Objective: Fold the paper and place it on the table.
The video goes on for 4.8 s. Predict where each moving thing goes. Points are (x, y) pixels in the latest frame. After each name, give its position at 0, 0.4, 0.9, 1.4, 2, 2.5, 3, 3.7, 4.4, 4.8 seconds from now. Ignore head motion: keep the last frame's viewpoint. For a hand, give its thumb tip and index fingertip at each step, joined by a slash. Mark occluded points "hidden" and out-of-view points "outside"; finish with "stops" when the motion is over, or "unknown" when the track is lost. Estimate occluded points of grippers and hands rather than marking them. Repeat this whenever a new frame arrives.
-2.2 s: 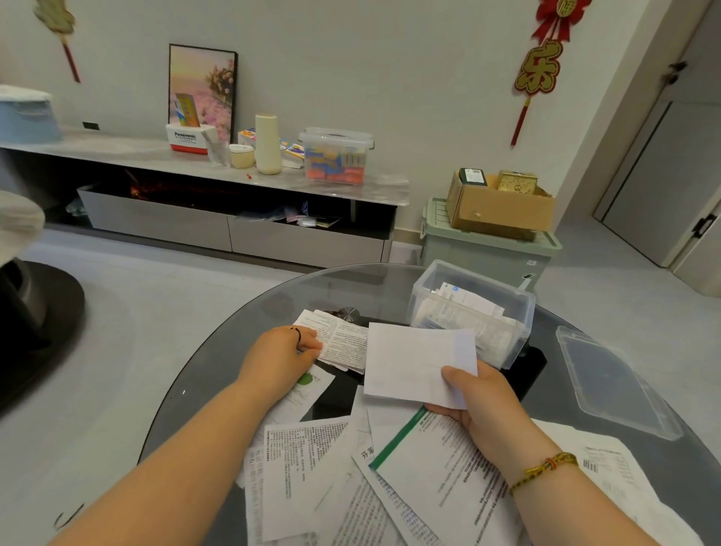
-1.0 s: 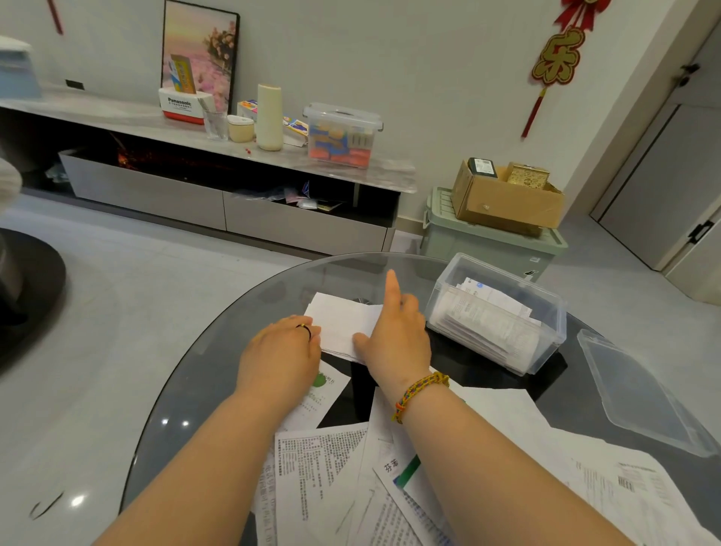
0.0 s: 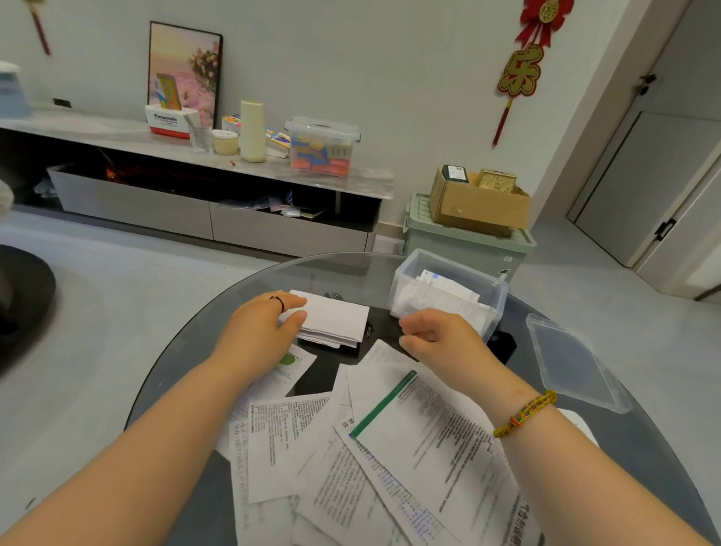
green-edged leaflet: (451, 462) (467, 479) (457, 489) (440, 416) (442, 433) (442, 447) (423, 429) (381, 324) (314, 314) (310, 315)
left hand: (301, 305)/(305, 288) (428, 455)/(399, 367) (390, 417)/(395, 372) (390, 410)/(412, 422) (380, 408)/(403, 403) (395, 410)/(409, 407) (375, 405)/(387, 389) (292, 395)/(270, 344) stops
right hand: (396, 333)/(391, 318) (433, 407)/(436, 370) (466, 439)/(480, 450) (476, 404)/(466, 407) (469, 414)/(459, 420) (471, 400)/(469, 408) (454, 416)/(458, 441) (415, 330)/(410, 329) (348, 317)/(346, 320) (341, 316)/(360, 296)

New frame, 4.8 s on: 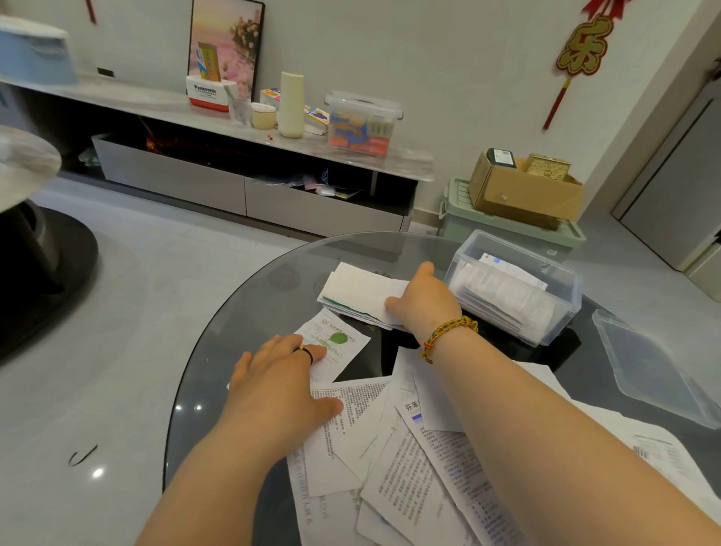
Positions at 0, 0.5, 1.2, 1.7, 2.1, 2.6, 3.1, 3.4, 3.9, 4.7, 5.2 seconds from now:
narrow white leaflet with blank back: (439, 400) (439, 400) (548, 431) (557, 455) (553, 447) (619, 424) (566, 486) (566, 469) (562, 504) (511, 468) (498, 423)
left hand: (347, 380)/(327, 316) (348, 371)/(342, 314) (451, 446)/(444, 379) (451, 446)/(441, 373) (448, 447)/(437, 368) (451, 399)/(443, 353) (446, 403)/(471, 431) (437, 399)/(467, 406) (423, 399)/(476, 420) (430, 398)/(435, 368) (378, 343)/(405, 335)
right hand: (394, 296)/(414, 277) (419, 301)/(416, 296) (488, 377)/(478, 336) (486, 406)/(477, 361) (492, 392)/(487, 364) (559, 347)/(574, 356) (511, 412)/(507, 409) (518, 418)/(520, 417) (517, 411)/(530, 418) (493, 430)/(490, 441) (505, 407)/(496, 417)

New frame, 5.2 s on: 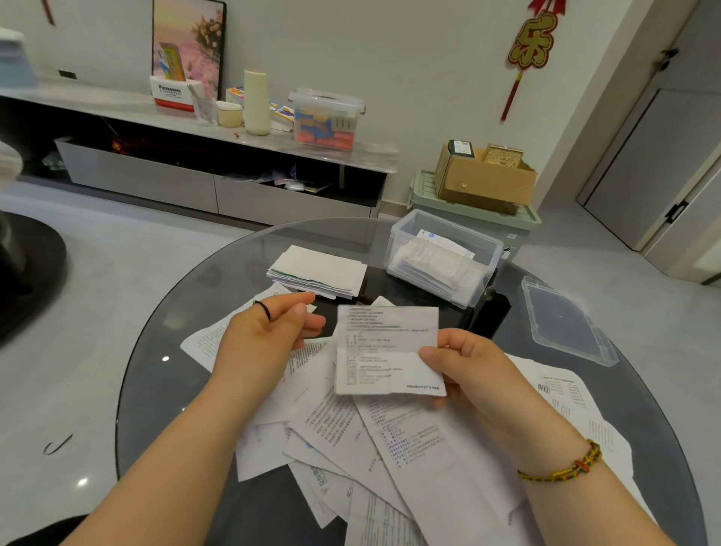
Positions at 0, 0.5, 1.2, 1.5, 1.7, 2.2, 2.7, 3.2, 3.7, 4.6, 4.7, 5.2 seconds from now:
narrow white leaflet with blank back: (389, 350) (349, 260) (313, 257) (312, 264) stops
blue-striped leaflet: (439, 445) (439, 445) (439, 445) (439, 445) (439, 445) (439, 445) (439, 445) (424, 426) (423, 410) (398, 354) (400, 371) (402, 394)
left hand: (302, 299)/(320, 289) (283, 323)/(272, 286) (287, 319)/(278, 280) (287, 320)/(280, 282) (287, 322)/(279, 283) (294, 317)/(283, 281) (379, 350)/(376, 308) (381, 389)/(376, 324) (379, 376)/(355, 302) (349, 346)/(373, 336) (347, 346)/(378, 338) (364, 362)/(372, 356)
right hand: (415, 349)/(405, 355) (375, 270)/(373, 268) (343, 271)/(340, 276) (345, 276)/(346, 279) (339, 274)/(343, 279) (335, 255)/(348, 261) (405, 310)/(407, 309) (443, 369)/(449, 331) (462, 355)/(458, 357) (451, 363)/(445, 363) (453, 362)/(445, 361) (468, 335)/(439, 345)

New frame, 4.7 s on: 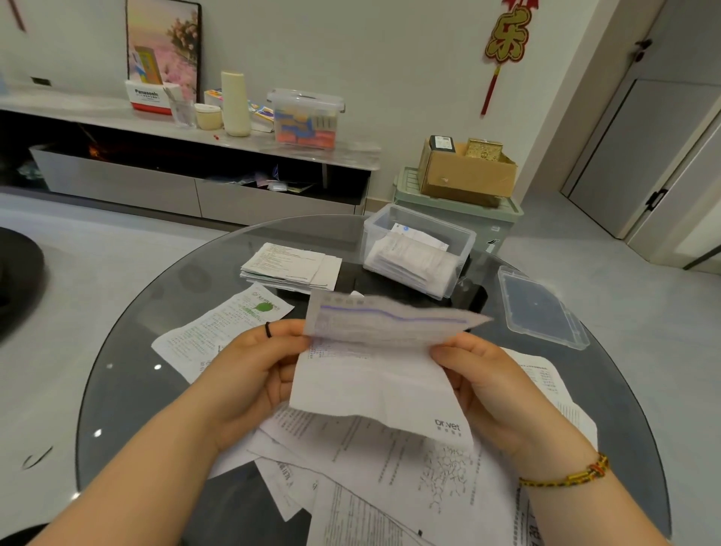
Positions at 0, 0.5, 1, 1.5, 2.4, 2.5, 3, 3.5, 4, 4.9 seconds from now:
blue-striped leaflet: (381, 366) (383, 389) (372, 372) (368, 414) (374, 392) (370, 394) (357, 374) (338, 289) (273, 250) (275, 261)
left hand: (312, 341)/(341, 331) (331, 356)/(335, 349) (317, 340)/(318, 326) (352, 374)/(359, 382) (327, 352)/(349, 379) (350, 358)/(352, 375) (335, 341)/(343, 334) (260, 322)/(253, 292) (252, 329)/(250, 294) (256, 326)/(255, 290)
right hand: (420, 352)/(408, 351) (433, 324)/(404, 335) (406, 357)/(392, 371) (398, 374)/(395, 379) (401, 365)/(394, 368) (405, 362)/(391, 360) (390, 365)/(379, 368) (375, 300)/(367, 297) (306, 261)/(306, 254) (313, 266)/(320, 257)

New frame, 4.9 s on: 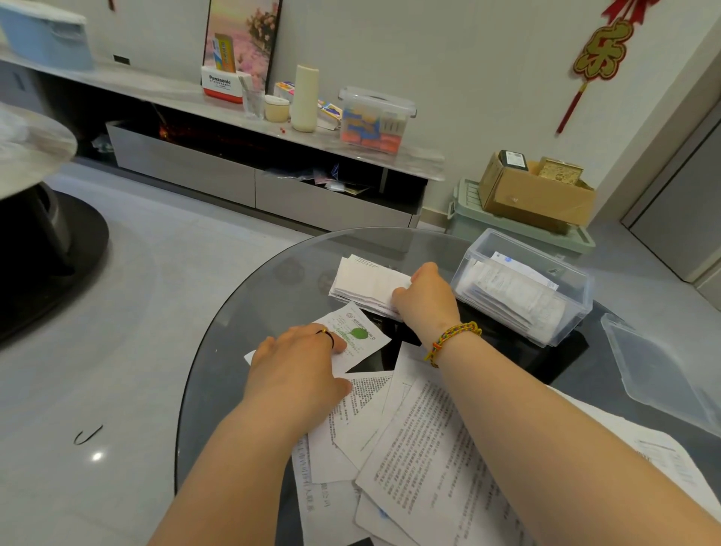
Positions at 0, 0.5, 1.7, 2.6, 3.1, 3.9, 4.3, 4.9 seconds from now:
long leaflet with molecule diagram and QR code: (451, 473) (451, 473) (473, 473) (434, 392) (430, 374) (438, 418) (430, 404) (437, 382)
left hand: (355, 356)/(353, 313) (355, 337)/(344, 303) (446, 433)/(425, 346) (442, 388)/(472, 413) (434, 388)/(475, 399) (457, 390)/(453, 361) (443, 408)/(452, 368) (440, 403)/(463, 408)
right hand: (406, 290)/(411, 279) (413, 261)/(424, 258) (516, 455)/(503, 409) (556, 392)/(554, 393) (545, 417)/(517, 401) (556, 394)/(559, 384) (572, 377)/(520, 387) (539, 417)/(521, 410)

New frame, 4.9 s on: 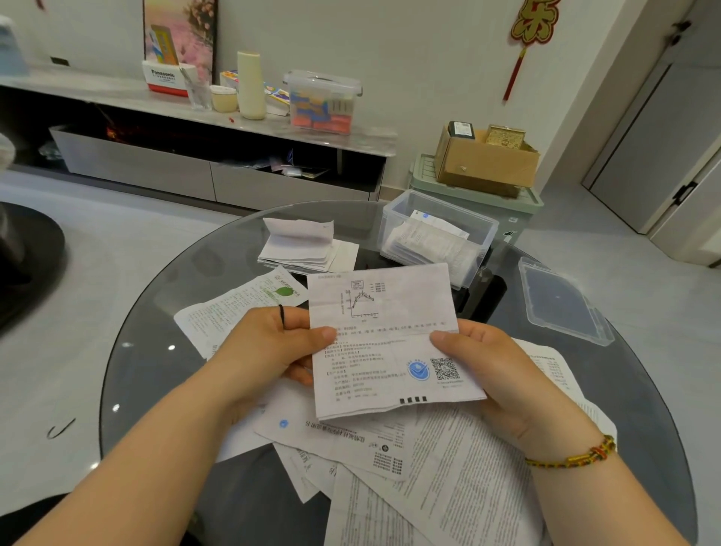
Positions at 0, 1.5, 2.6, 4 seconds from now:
long leaflet with molecule diagram and QR code: (389, 341) (388, 362) (399, 241) (308, 244)
left hand: (334, 333)/(349, 333) (346, 352)/(351, 325) (278, 215)/(293, 205) (270, 250)/(272, 229)
right hand: (421, 336)/(402, 331) (418, 330)/(407, 321) (436, 256)/(425, 235) (333, 245)/(353, 230)

